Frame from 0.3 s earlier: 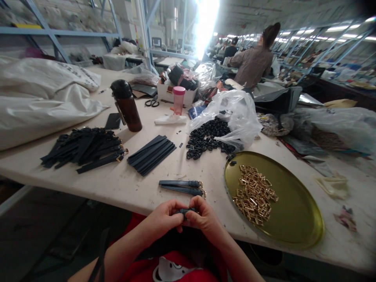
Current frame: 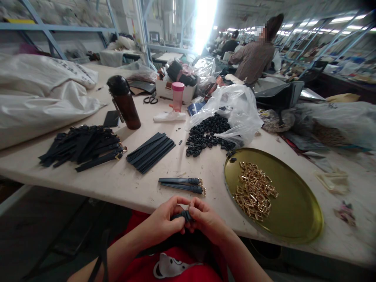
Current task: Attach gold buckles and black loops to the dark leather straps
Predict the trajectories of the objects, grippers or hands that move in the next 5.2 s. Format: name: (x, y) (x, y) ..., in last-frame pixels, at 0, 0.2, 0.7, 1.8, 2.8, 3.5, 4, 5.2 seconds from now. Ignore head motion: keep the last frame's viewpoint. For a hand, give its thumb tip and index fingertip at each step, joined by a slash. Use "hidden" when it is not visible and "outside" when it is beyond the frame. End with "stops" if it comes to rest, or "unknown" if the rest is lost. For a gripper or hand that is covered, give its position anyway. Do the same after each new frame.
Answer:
dark leather strap with gold buckle: (183, 215) (182, 216) (181, 218) (183, 238) (181, 217) (183, 214) (186, 184) hidden
small bunch of buckled straps: (183, 185) (183, 185) (183, 185) (183, 185) (183, 185) (183, 185) (180, 187) (94, 161)
left hand: (186, 222)/(192, 206) (187, 222)/(191, 207) (182, 223)/(188, 210) (180, 240)/(194, 218) (177, 222)/(188, 206) (180, 219)/(190, 205) (181, 186)/(188, 179) (154, 149)/(149, 142)
right hand: (188, 208)/(191, 210) (187, 209)/(190, 212) (188, 217)/(187, 217) (190, 235)/(189, 237) (188, 216)/(181, 208) (189, 212)/(183, 206) (192, 181)/(188, 181) (190, 180)/(187, 180)

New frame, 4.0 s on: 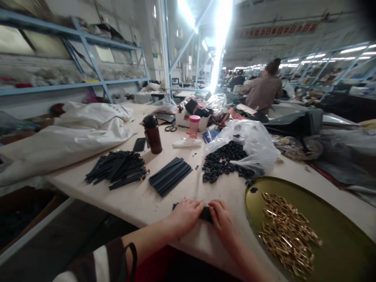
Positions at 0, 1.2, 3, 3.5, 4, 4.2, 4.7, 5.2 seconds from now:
small bunch of buckled straps: (199, 213) (126, 180) hidden hidden hidden hidden hidden hidden
dark leather strap: hidden hidden hidden hidden hidden hidden (174, 178) outside
handful of black loops: (217, 169) (217, 169) (237, 170) (228, 173) (228, 181) stops
left hand: (200, 212)/(206, 205) (174, 172)/(170, 165) (245, 182)/(242, 172) (255, 186)/(253, 187) (220, 186)/(218, 183) (184, 175)/(182, 172) (181, 178)/(181, 175) (203, 273)/(197, 265)

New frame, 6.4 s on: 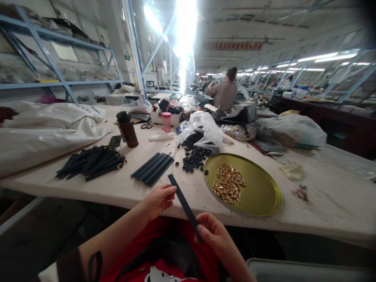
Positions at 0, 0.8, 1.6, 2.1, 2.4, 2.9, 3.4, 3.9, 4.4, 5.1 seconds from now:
dark leather strap: (186, 207) (171, 186) (167, 191) (176, 178) (177, 183) (181, 180) (181, 177) (174, 174) (173, 178) (175, 183)
gold buckle: hidden hidden hidden hidden hidden hidden (208, 167) (179, 177) (178, 183) (179, 186)
black loop: hidden hidden (190, 170) (184, 173) (182, 181) hidden hidden hidden hidden hidden
left hand: (178, 188)/(174, 189) (176, 177)/(174, 179) (175, 180)/(173, 182) (176, 176)/(176, 182) (177, 183)/(173, 188) (181, 179)/(183, 185) (183, 179)/(182, 185) (178, 176)/(179, 179) (176, 180)/(179, 182) (178, 185)/(177, 189)
right hand: (197, 226)/(197, 224) (164, 196)/(165, 202) (191, 169)/(191, 170) (184, 171)/(183, 174) (182, 178)/(182, 180) (194, 176)/(195, 173) (208, 168)/(207, 171) (179, 178)/(178, 183) (178, 187)/(180, 178) (177, 186)/(179, 184)

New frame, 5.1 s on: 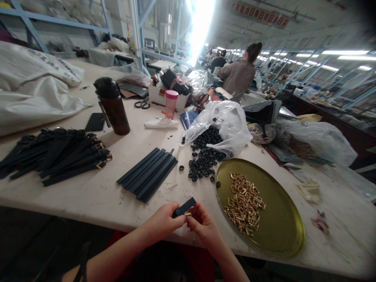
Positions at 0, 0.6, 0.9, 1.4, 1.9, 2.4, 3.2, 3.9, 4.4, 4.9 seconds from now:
dark leather strap: (183, 208) (179, 218) (184, 211) (186, 215) (188, 213) (191, 216) (192, 213) (192, 213) (188, 212) (185, 210)
left hand: (188, 217)/(186, 219) (186, 219)/(184, 229) (187, 217)/(183, 225) (189, 219)/(185, 224) (190, 220)/(184, 224) (190, 223)/(186, 226) (191, 215)/(186, 222) (193, 218)/(192, 212) (191, 216)/(188, 222) (189, 212)/(186, 218)
right hand: (187, 216)/(187, 208) (191, 209)/(190, 206) (187, 211)/(184, 218) (189, 210)/(188, 216) (193, 211)/(190, 217) (195, 213)/(192, 219) (195, 216)/(193, 217) (199, 208)/(195, 220) (220, 183)/(216, 184) (222, 190)/(217, 189)

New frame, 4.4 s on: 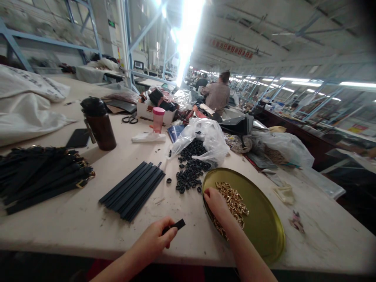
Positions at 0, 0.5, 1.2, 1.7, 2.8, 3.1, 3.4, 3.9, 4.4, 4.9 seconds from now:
dark leather strap: (175, 227) (172, 224) (171, 217) (167, 225) (168, 237) (170, 234) (169, 238) (173, 238) (170, 245) (169, 238)
gold buckle: hidden hidden hidden hidden (176, 235) (185, 226) hidden hidden hidden hidden
black loop: (204, 193) (206, 199) (179, 212) (173, 221) (167, 234) (175, 233) (171, 238) (173, 236) (175, 235) (176, 233)
left hand: (177, 231)/(175, 238) (175, 227)/(173, 234) (177, 219)/(174, 230) (173, 226)/(170, 238) (173, 236)/(169, 238) (173, 238)/(172, 238) (171, 242)/(172, 239) (175, 246)/(173, 243) (172, 248)/(173, 240) (173, 234)/(176, 221)
right hand: (207, 194)/(203, 195) (208, 201)/(204, 200) (182, 212)/(181, 220) (176, 224)/(175, 219) (174, 236)/(175, 241) (178, 226)/(184, 233) (173, 235)/(176, 234) (173, 232)/(179, 240) (176, 244)/(174, 247) (181, 225)/(177, 231)

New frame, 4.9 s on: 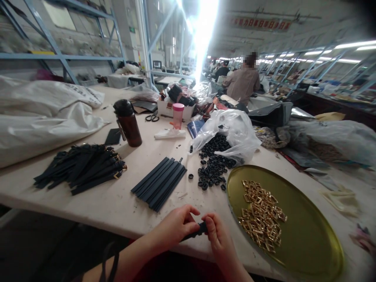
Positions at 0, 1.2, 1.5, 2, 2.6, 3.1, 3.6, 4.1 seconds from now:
dark leather strap: (194, 232) (186, 202) stops
dark leather strap: hidden (182, 183) (181, 226) (182, 234) (197, 216) (196, 227) (206, 219) (205, 221)
black loop: (202, 228) (204, 202) stops
black loop: hidden (208, 186) (204, 187) (214, 210) (209, 211) (205, 224) hidden hidden
left hand: (198, 228)/(200, 216) (177, 190)/(181, 182) (191, 219)/(195, 216) (195, 221)/(199, 215) (194, 219)/(191, 230) (192, 227)/(191, 241) (204, 221)/(203, 220) (205, 224)/(202, 235)
right hand: (206, 220)/(201, 226) (210, 189)/(208, 186) (207, 189)/(207, 187) (214, 211)/(211, 209) (207, 214)/(205, 213) (207, 225)/(198, 215) (198, 227)/(206, 201) (253, 194)/(253, 193)

